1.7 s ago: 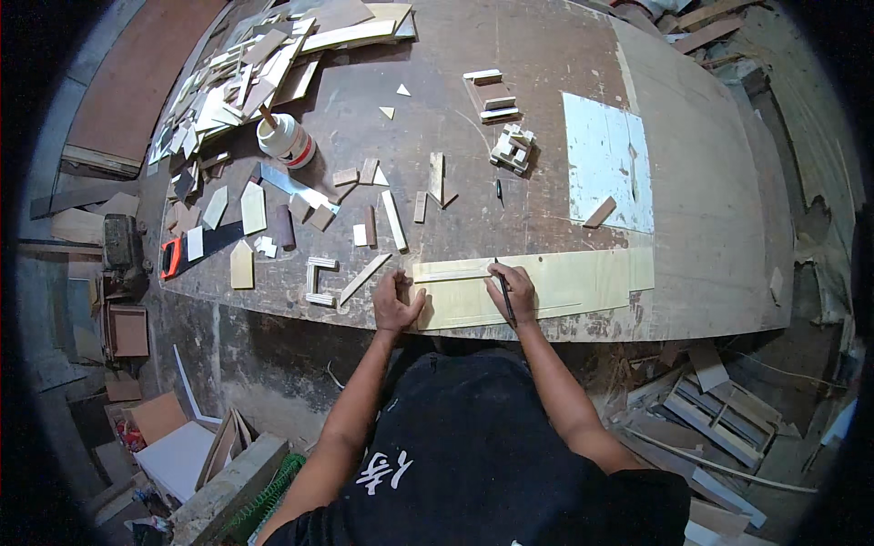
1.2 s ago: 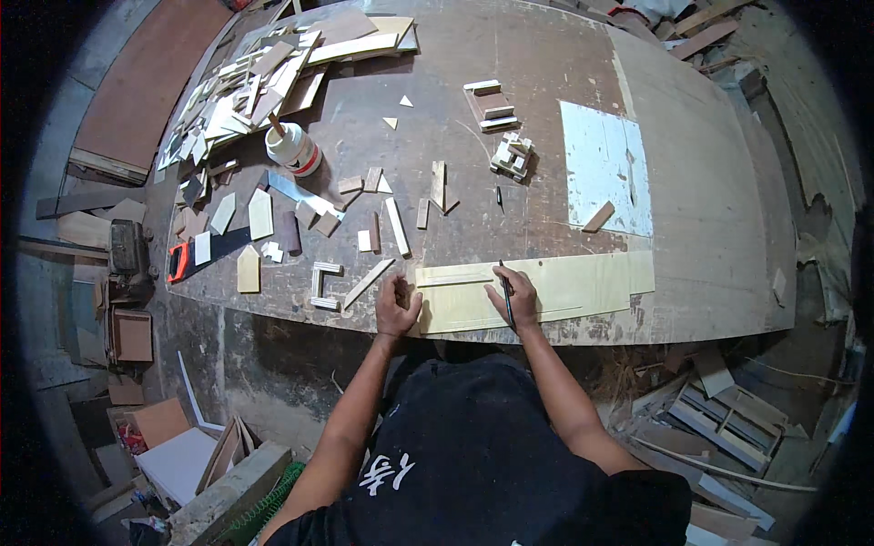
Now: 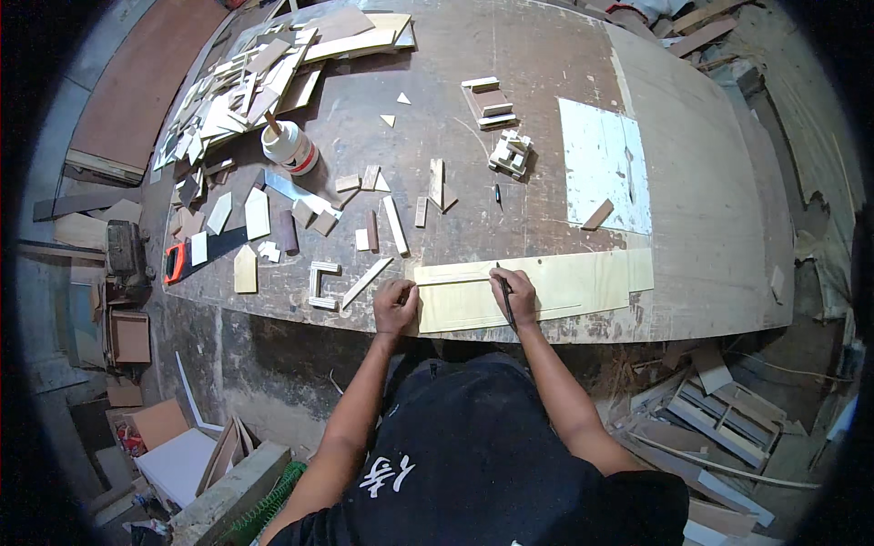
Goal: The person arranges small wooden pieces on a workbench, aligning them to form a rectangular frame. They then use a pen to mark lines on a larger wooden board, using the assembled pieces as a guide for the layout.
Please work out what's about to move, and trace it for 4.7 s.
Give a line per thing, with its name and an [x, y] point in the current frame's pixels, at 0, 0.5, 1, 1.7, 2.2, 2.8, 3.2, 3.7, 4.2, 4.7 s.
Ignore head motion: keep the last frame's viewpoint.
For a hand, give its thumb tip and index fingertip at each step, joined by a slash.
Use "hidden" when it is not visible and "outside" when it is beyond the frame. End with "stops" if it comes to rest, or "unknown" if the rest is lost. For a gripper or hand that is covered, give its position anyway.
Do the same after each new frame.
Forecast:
black pen: [507, 296] [507, 296] [506, 296] [508, 296] [508, 296] [450, 231] [423, 253] stops
left hand: [414, 288]/[412, 286] [415, 291]/[412, 287] [420, 295]/[406, 277] [436, 304]/[430, 280] [475, 315]/[454, 279] [479, 317]/[457, 285] [478, 323]/[458, 317] [478, 322]/[458, 318] [479, 320]/[460, 314] [479, 321]/[459, 309]
right hand: [493, 281]/[497, 271] [493, 283]/[496, 272] [492, 285]/[496, 273] [492, 287]/[497, 272] [493, 287]/[498, 272] [453, 252]/[455, 245] [419, 275]/[424, 269] stops

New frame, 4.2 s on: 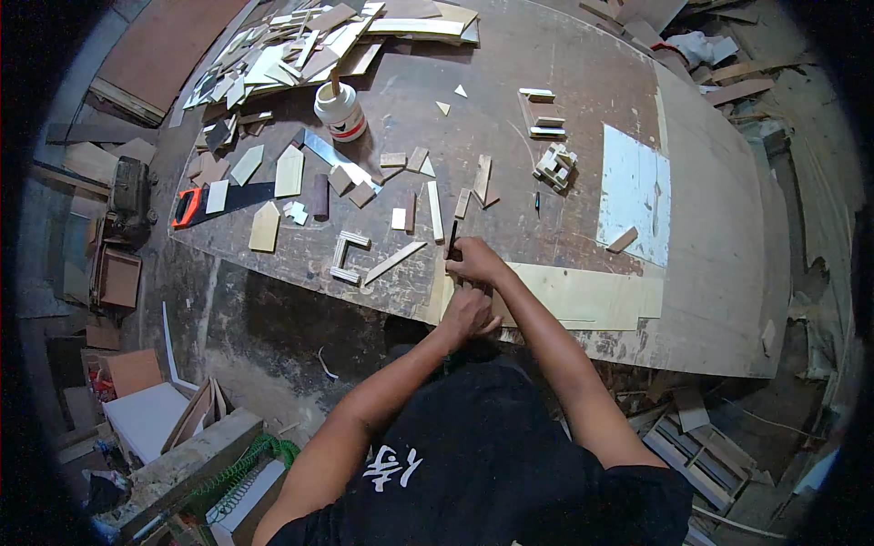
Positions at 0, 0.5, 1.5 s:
black pen: [452, 243] [452, 243] [480, 240]
left hand: [496, 320]/[478, 310] [496, 320]/[478, 305] [492, 318]/[482, 286]
right hand: [448, 265]/[454, 257] [449, 264]/[454, 255] [472, 259]/[479, 253]

